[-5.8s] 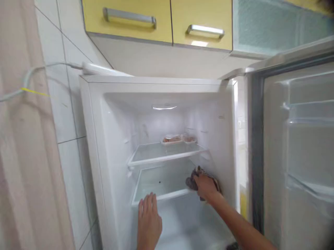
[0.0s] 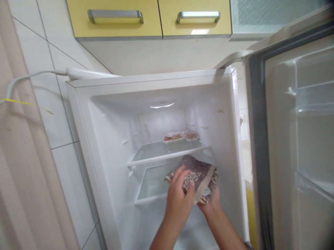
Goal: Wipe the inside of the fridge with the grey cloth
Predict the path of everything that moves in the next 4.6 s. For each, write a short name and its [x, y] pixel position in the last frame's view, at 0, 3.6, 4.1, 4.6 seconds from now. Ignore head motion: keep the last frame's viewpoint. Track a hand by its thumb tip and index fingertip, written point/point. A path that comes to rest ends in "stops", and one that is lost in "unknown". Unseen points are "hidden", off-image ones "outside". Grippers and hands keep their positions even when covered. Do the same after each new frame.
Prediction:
grey patterned cloth: [196, 178] hidden hidden [189, 156]
left hand: [189, 182]/[188, 171] [141, 181]/[144, 163] stops

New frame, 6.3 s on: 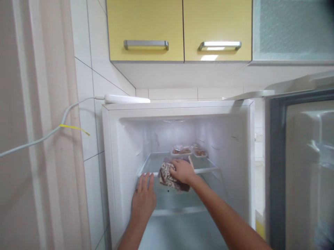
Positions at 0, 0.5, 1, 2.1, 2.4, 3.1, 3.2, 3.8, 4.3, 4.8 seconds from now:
grey patterned cloth: [172, 175] [200, 170] [186, 170] [156, 154] [156, 155] [171, 170] [180, 170] [186, 170] [156, 169] [155, 158]
right hand: [170, 169]/[170, 165] [200, 164]/[198, 164] [177, 175]/[179, 165] [149, 156]/[150, 153] [148, 158]/[150, 154] [164, 178]/[164, 167] [176, 177]/[174, 166] [181, 177]/[178, 167] [152, 170]/[147, 168] [148, 160]/[149, 156]

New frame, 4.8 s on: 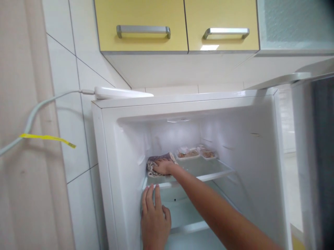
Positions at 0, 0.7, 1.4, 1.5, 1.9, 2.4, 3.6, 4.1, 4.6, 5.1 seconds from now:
grey patterned cloth: [160, 165] [165, 172] [211, 168] [212, 168] [215, 168] [207, 170] [138, 164] [139, 159] [147, 148] [148, 152]
left hand: [159, 204]/[158, 187] [158, 203]/[157, 186] [156, 208]/[158, 187] [156, 208]/[158, 187] [157, 207]/[158, 185] [159, 208]/[159, 186] [146, 181]/[149, 166] [147, 167]/[149, 159] [154, 154]/[157, 150] [159, 160]/[156, 158]
right hand: [152, 168]/[153, 163] [158, 179]/[159, 174] [204, 170]/[204, 162] [206, 170]/[204, 162] [211, 177]/[208, 164] [202, 182]/[195, 172] [193, 176]/[188, 169] [212, 179]/[206, 173] stops

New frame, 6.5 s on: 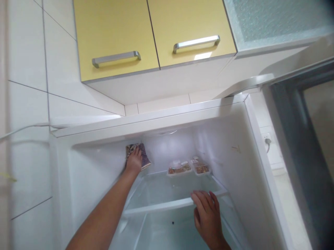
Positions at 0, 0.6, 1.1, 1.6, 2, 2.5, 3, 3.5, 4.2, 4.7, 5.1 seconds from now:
grey patterned cloth: [137, 155] [137, 167] [117, 184] [121, 156] [134, 157] [141, 163] [153, 153] [163, 145] [157, 146] [154, 145] [179, 140]
left hand: [141, 162]/[141, 158] [141, 179]/[143, 177] [117, 201]/[125, 194] [127, 162]/[129, 154] [138, 161]/[140, 158] [146, 163]/[150, 161] unknown

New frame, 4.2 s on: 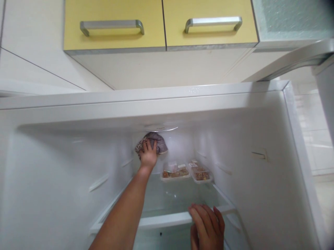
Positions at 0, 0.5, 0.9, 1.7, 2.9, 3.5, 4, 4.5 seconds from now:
grey patterned cloth: [151, 144] [148, 143] [177, 140] [150, 143] hidden [184, 148] [174, 150] [189, 174]
left hand: [157, 151]/[156, 141] [154, 149]/[153, 139] [180, 147]/[185, 138] [155, 151]/[156, 141] unknown
right hand: [199, 225]/[188, 211] [196, 222]/[188, 211] [197, 221]/[188, 211] [197, 224]/[188, 212] [198, 222]/[189, 212] [196, 222]/[189, 211] [201, 231]/[188, 211] [219, 203]/[219, 178]

